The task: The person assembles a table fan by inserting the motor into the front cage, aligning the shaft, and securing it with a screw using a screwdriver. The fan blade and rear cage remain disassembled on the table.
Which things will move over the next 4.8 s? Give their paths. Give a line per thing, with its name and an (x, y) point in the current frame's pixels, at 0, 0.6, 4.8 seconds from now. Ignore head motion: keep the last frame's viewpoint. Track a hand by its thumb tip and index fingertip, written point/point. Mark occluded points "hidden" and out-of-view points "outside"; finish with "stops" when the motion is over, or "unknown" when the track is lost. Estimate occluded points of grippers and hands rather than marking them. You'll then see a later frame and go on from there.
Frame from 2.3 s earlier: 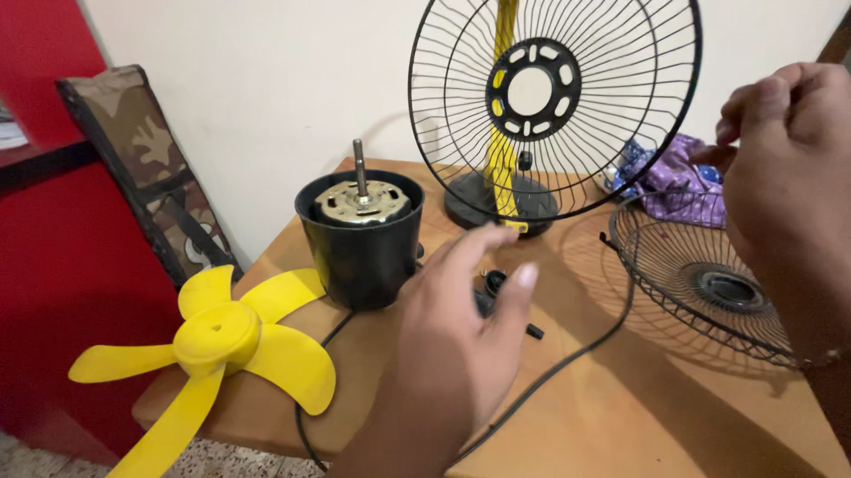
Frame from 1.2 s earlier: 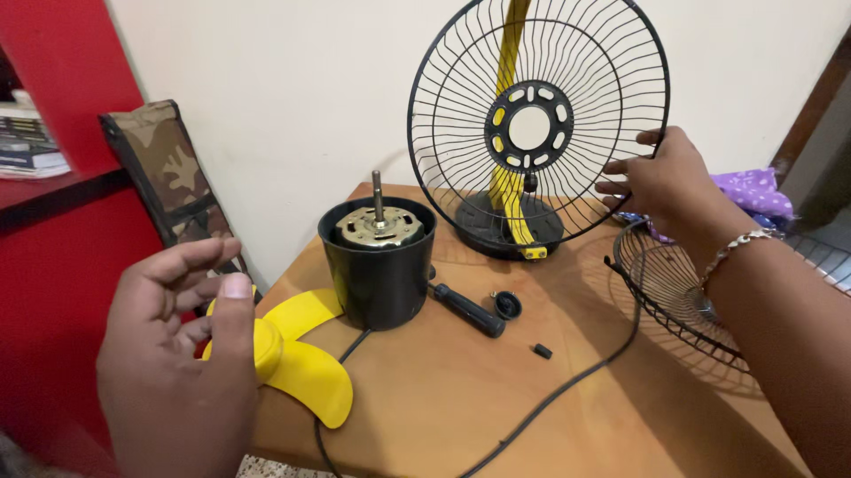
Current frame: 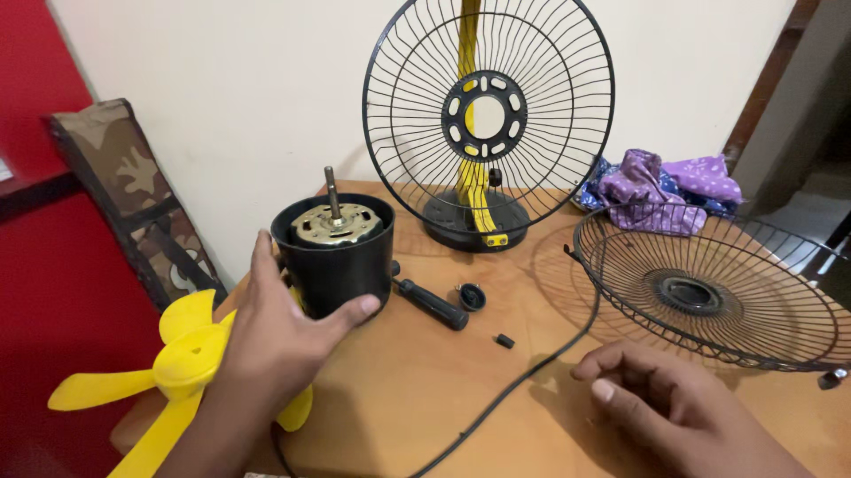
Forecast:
black fan motor with metal shaft: (335, 252) (307, 228) outside
black power cord with white plug: (532, 372) (532, 372) (603, 364)
left hand: (374, 302)/(255, 228) (322, 205)/(315, 193) outside
right hand: (609, 391)/(601, 372) (598, 389)/(596, 378) (678, 338)/(669, 314)

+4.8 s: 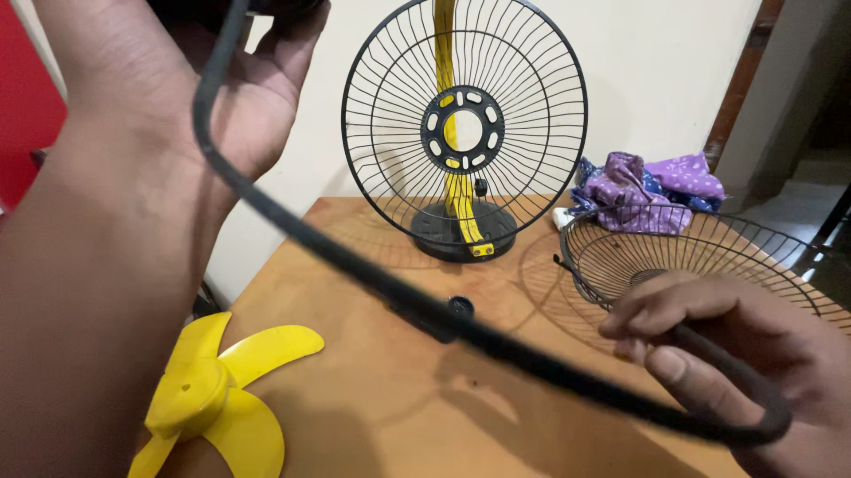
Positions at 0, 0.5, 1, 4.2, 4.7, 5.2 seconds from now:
black fan motor with metal shaft: (239, 11) (234, 0) (187, 20) (215, 67) (206, 68) (197, 63)
black power cord with white plug: (572, 378) (668, 298) (621, 69) hidden hidden (517, 255)
left hand: outside outside outside (145, 56)/(180, 34) (133, 58)/(172, 33) (118, 56)/(162, 33)
right hand: (660, 351)/(651, 327) (629, 312)/(602, 285) outside unknown

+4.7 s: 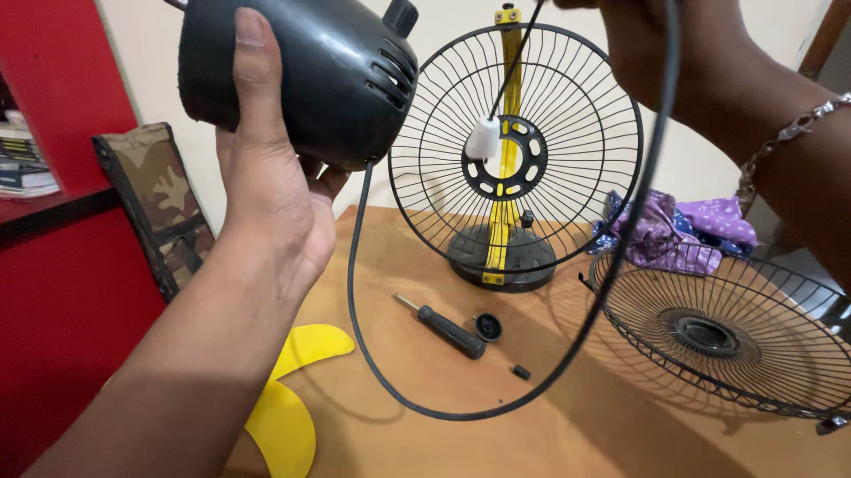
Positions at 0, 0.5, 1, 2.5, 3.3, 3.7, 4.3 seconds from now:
black fan motor with metal shaft: (299, 76) (292, 70) (292, 70) (412, 98) (360, 84) (373, 99) (380, 100)
black power cord with white plug: hidden (569, 288) (565, 290) (571, 326) (549, 232) (554, 227) (571, 176)
left hand: (257, 63)/(264, 40) (246, 61)/(255, 38) (241, 54)/(264, 34) (409, 71)/(393, 73) (326, 67)/(338, 65) (340, 82)/(346, 71) (362, 86)/(344, 63)

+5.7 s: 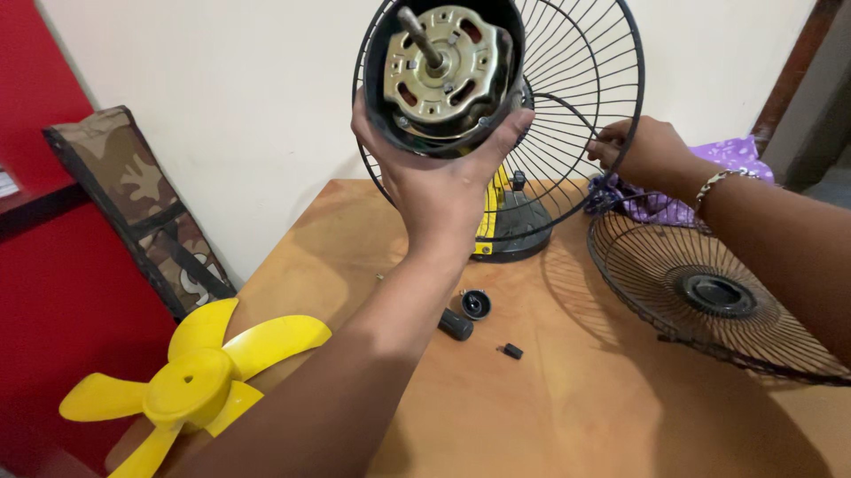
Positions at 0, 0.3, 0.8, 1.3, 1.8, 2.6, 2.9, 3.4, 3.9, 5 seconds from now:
black fan motor with metal shaft: (443, 73) (469, 87) (367, 21) outside outside (295, 108) (294, 84) (289, 67) (300, 82) outside
black power cord with white plug: (574, 112) (573, 119) (560, 127) (463, 48) (499, 43) (407, 62) (436, 25) (683, 214) (696, 242) (719, 156)
left hand: (523, 119)/(378, 84) (543, 138)/(404, 94) (447, 20)/(291, 24) outside outside (208, 94)/(309, 96) (173, 59)/(309, 69) (170, 52)/(309, 53) (199, 63)/(311, 78) outside
right hand: (587, 148)/(595, 156) (581, 158)/(590, 160) (684, 78)/(668, 79) (497, 134)/(503, 85) outside/(495, 1) (485, 147)/(486, 82) (448, 109)/(462, 102) outside outside (781, 46)/(770, 17)

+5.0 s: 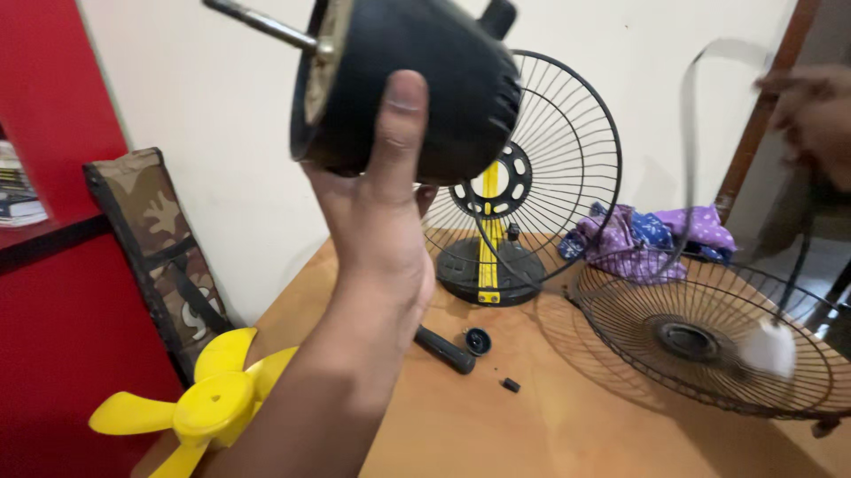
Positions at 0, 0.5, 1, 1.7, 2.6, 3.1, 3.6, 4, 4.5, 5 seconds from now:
black fan motor with metal shaft: (407, 88) (550, 108) (780, 140) (741, 169) (546, 190) (523, 189) (517, 187) (519, 188) (511, 187) (501, 190)
black wire fan cage on yellow stand: (493, 178) (493, 178) (493, 178) (487, 186) (469, 176) (487, 173) (487, 179) (490, 179) (494, 189) (495, 196)
black power cord with white plug: (687, 219) (565, 296) stops
left hand: (411, 106)/(348, 70) (588, 118)/(542, 95) (684, 245)/(584, 153) (541, 267)/(536, 213) (445, 172)/(445, 158) (485, 196)/(473, 179) (476, 185)/(470, 178) (491, 192)/(466, 177) (510, 213)/(443, 167) (520, 214)/(432, 172)
right hand: (730, 134)/(720, 111) (786, 72)/(713, 83) outside/(756, 113) (824, 152)/(744, 138) (581, 165)/(551, 170) (561, 163)/(529, 167) (560, 165)/(523, 170) (560, 171)/(523, 174) (562, 168)/(512, 175) (533, 174)/(491, 170)

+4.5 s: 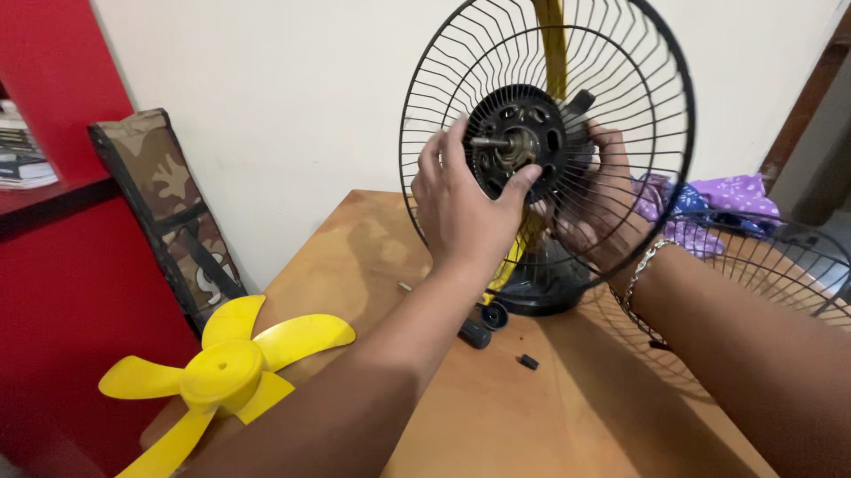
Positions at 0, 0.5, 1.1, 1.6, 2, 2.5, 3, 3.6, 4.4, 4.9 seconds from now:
black fan motor with metal shaft: (537, 146) (526, 150) (517, 154) (506, 164) (504, 164) (506, 153) (510, 154) (520, 139) (521, 147) (515, 147)
left hand: (537, 173)/(464, 122) (549, 173)/(452, 127) (357, 114)/(375, 116) (362, 122)/(471, 139) (417, 142)/(497, 168) (443, 128)/(502, 152) (446, 144)/(516, 154) (453, 151)/(515, 143) (446, 152)/(515, 145) (445, 154)/(513, 149)
right hand: (596, 124)/(539, 134) (562, 131)/(516, 126) (555, 120)/(522, 131) (548, 127)/(514, 139) (554, 135)/(519, 148) (663, 75)/(596, 90) (525, 252)/(608, 178) (487, 254)/(498, 199) (489, 266)/(498, 213) (489, 267)/(496, 213)

